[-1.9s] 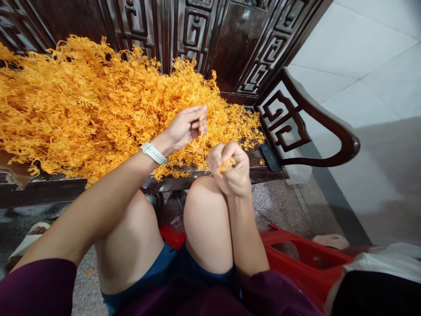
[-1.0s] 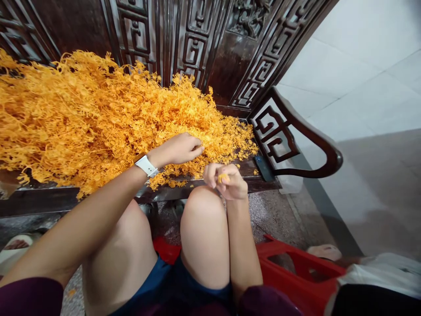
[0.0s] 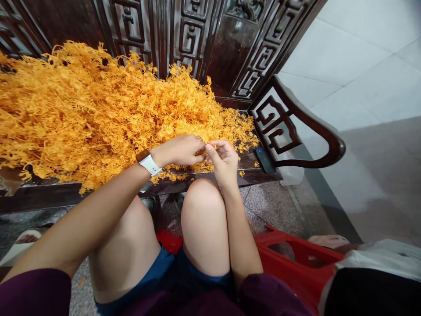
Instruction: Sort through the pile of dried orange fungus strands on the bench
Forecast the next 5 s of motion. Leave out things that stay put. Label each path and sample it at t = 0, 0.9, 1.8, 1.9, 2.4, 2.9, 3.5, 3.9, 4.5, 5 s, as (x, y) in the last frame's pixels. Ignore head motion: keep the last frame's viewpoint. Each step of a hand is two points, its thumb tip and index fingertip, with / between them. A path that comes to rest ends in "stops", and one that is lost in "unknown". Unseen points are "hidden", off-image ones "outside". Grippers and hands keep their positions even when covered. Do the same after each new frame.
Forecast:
short orange fungus sprig: hidden (189, 113) (207, 138) (205, 139) (205, 135) (201, 130) (207, 145) (182, 228) (211, 145) (184, 222)
left hand: (203, 155)/(198, 155) (196, 118)/(193, 116) (203, 145)/(208, 143) (202, 143)/(207, 140) (201, 139)/(205, 130) (202, 136)/(207, 134) (214, 136)/(199, 147) (193, 114)/(191, 127) (206, 141)/(201, 143) (194, 128)/(184, 137)
right hand: (206, 145)/(210, 146) (202, 157)/(203, 157) (213, 143)/(217, 144) (212, 143)/(215, 145) (205, 152)/(204, 157) (249, 142)/(232, 142) (209, 146)/(210, 154) (192, 229)/(187, 223) (215, 141)/(214, 149) (187, 226)/(180, 227)

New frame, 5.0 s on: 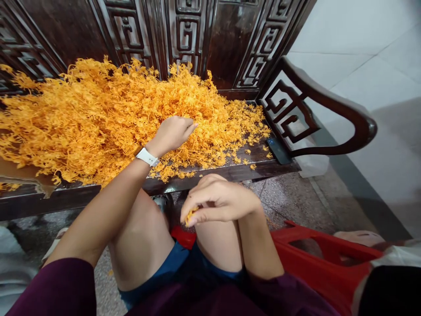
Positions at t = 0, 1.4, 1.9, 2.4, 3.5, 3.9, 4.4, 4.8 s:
long branched orange fungus stem: hidden hidden hidden hidden (223, 135) (227, 143) (192, 208) (180, 205)
short orange fungus sprig: (190, 215) (196, 251) hidden hidden hidden hidden hidden hidden
left hand: (196, 125)/(188, 135) (195, 126)/(185, 135) (163, 61)/(183, 85) (205, 96)/(213, 107) (210, 143)/(194, 135) (215, 139)/(197, 134) (194, 92)/(181, 102) unknown
right hand: (193, 218)/(187, 221) (208, 248)/(203, 252) (205, 144)/(204, 136) (201, 143)/(204, 140) (198, 147)/(199, 146) (199, 148)/(202, 152) (181, 201)/(178, 202) (176, 205)/(173, 203)

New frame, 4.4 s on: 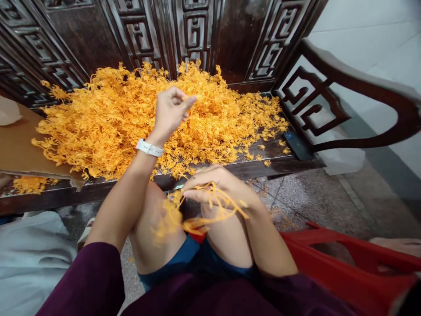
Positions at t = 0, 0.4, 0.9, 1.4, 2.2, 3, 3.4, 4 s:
long branched orange fungus stem: (201, 204) (190, 201) (232, 156) (244, 145) (256, 141) (266, 159) (257, 159) (257, 162)
right hand: (190, 196)/(187, 197) (186, 201)/(183, 199) (208, 154)/(203, 152) (216, 139)/(215, 141) (215, 139)/(222, 134) (211, 149)/(214, 151) (216, 138)/(221, 140) (215, 137)/(216, 143)

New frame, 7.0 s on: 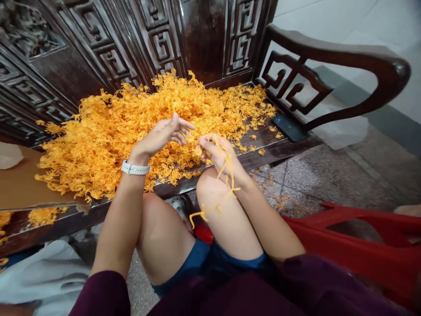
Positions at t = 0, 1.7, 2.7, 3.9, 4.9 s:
long branched orange fungus stem: (224, 176) (205, 220) (268, 153) (205, 194) (231, 227)
left hand: (183, 112)/(192, 131) (216, 97)/(210, 62) (195, 146)/(197, 131) (201, 154)/(198, 139) (221, 131)/(224, 130)
right hand: (196, 139)/(201, 145) (177, 196)/(181, 197) (200, 142)/(201, 136) (192, 162)/(199, 170) (199, 193)/(198, 197)

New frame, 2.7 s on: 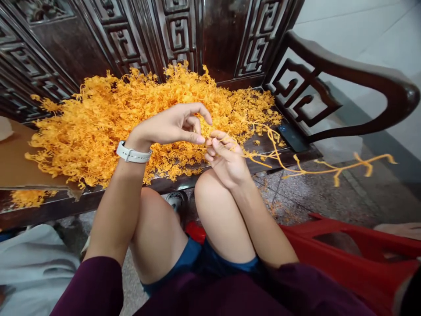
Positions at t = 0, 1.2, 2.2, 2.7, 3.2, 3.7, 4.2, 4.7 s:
long branched orange fungus stem: (283, 160) (210, 194) (233, 230) (282, 143) (244, 134) (193, 81) (186, 87) (196, 77)
left hand: (207, 143)/(209, 129) (211, 152)/(209, 136) (232, 131)/(234, 131) (219, 166)/(229, 146) (213, 158)/(222, 141) (211, 123)/(204, 127) (225, 118)/(210, 124) (219, 115)/(213, 122)
right hand: (212, 139)/(212, 134) (201, 160)/(206, 168) (204, 192)/(202, 195) (220, 158)/(221, 140) (195, 168)/(193, 160) (195, 147)/(200, 142) (204, 143)/(211, 146) (210, 142)/(222, 148)

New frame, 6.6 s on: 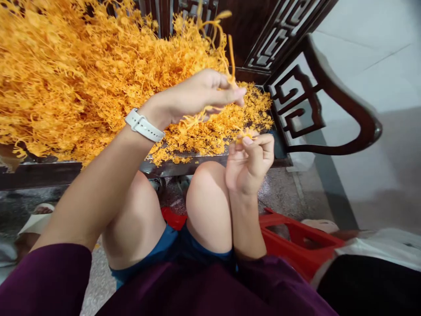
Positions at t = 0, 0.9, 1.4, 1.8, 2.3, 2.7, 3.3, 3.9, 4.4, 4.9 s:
long branched orange fungus stem: (225, 66) (242, 101) (260, 89) (257, 99) (267, 103) (244, 102) (240, 101) (228, 121) (305, 215) hidden
left hand: (253, 100)/(240, 107) (274, 131)/(244, 141) (245, 134)/(231, 141) (238, 139)/(226, 138) (262, 150)/(243, 152) (236, 138)/(231, 146) (260, 127)/(245, 139) (262, 132)/(254, 147) (229, 159)/(238, 149) (198, 93)/(200, 98)
right hand: (246, 134)/(252, 149) (257, 137)/(261, 147) (250, 133)/(253, 129) (249, 136)/(251, 136) (265, 133)/(267, 136) (248, 135)/(245, 130) (244, 138)/(235, 132) (246, 137)/(236, 144) (295, 189)/(275, 185) (248, 174)/(252, 173)

